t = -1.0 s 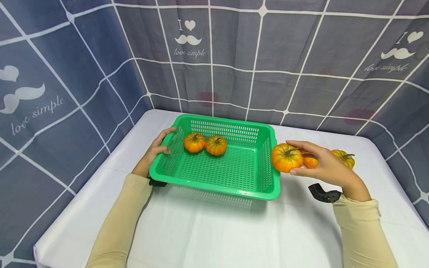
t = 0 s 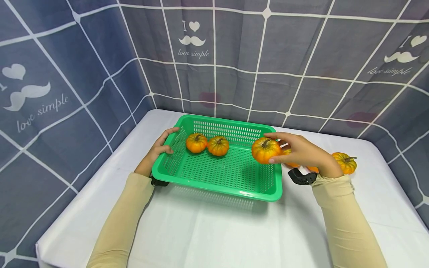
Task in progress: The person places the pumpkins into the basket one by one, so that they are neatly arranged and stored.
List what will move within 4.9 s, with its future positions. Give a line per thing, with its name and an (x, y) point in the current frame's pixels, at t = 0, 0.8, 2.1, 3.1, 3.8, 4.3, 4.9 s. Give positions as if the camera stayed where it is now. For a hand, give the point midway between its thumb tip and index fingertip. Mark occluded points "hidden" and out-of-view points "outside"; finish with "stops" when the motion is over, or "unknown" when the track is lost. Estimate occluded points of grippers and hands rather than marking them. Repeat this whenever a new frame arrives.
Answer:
small orange pumpkin: (266, 150) (253, 146) (242, 147) stops
right hand: (267, 149) (252, 144) (242, 146) (242, 148) (243, 147) (246, 141) (256, 140)

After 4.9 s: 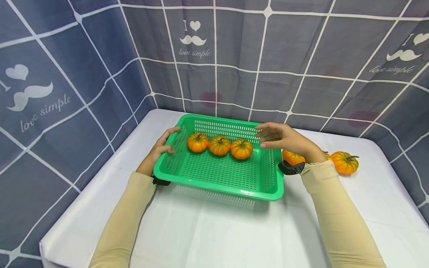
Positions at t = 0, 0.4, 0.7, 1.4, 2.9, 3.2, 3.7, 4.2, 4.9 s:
right hand: (258, 139) (270, 138) (279, 140) (305, 142) (373, 157) (366, 160) (357, 162) (354, 163) (357, 158)

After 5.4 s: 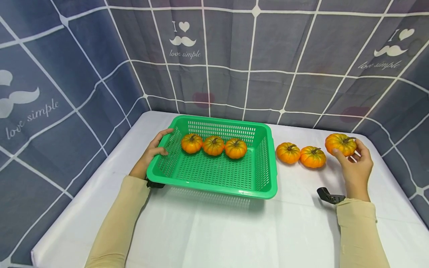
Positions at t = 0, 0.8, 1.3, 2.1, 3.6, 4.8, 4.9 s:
small orange pumpkin with green streaks: (340, 145) (327, 138) (314, 137) (292, 140) (258, 154) (229, 159) (226, 159)
right hand: (349, 144) (335, 135) (321, 135) (297, 140) (261, 153) (229, 157) (226, 157)

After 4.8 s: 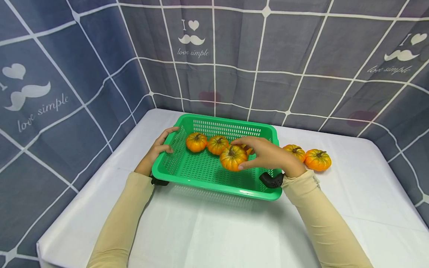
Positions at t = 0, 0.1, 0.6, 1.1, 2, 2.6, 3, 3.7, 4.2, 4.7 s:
small orange pumpkin with green streaks: (234, 159) (231, 159) (221, 158) (211, 157) (198, 159) (193, 164) (189, 162) stops
right hand: (234, 157) (231, 157) (221, 156) (209, 156) (198, 157) (191, 161) (188, 159) (189, 156) (195, 156) (200, 153)

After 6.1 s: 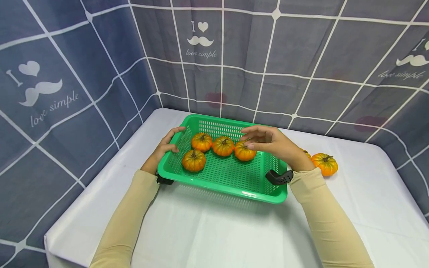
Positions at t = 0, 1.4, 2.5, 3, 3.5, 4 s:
right hand: (244, 140) (294, 143) (342, 142) (346, 152) (343, 160) (333, 163)

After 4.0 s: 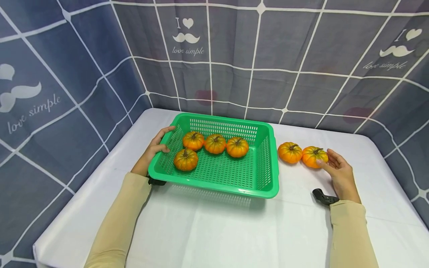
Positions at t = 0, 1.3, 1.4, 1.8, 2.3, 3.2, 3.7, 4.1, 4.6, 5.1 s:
small orange pumpkin: (314, 157) (321, 148) (321, 147) (318, 141) (309, 138) (285, 141) (270, 142) (259, 142) (243, 146) (230, 152)
right hand: (324, 155) (330, 147) (330, 146) (327, 140) (317, 137) (293, 140) (279, 142) (268, 141) (251, 142) (234, 148)

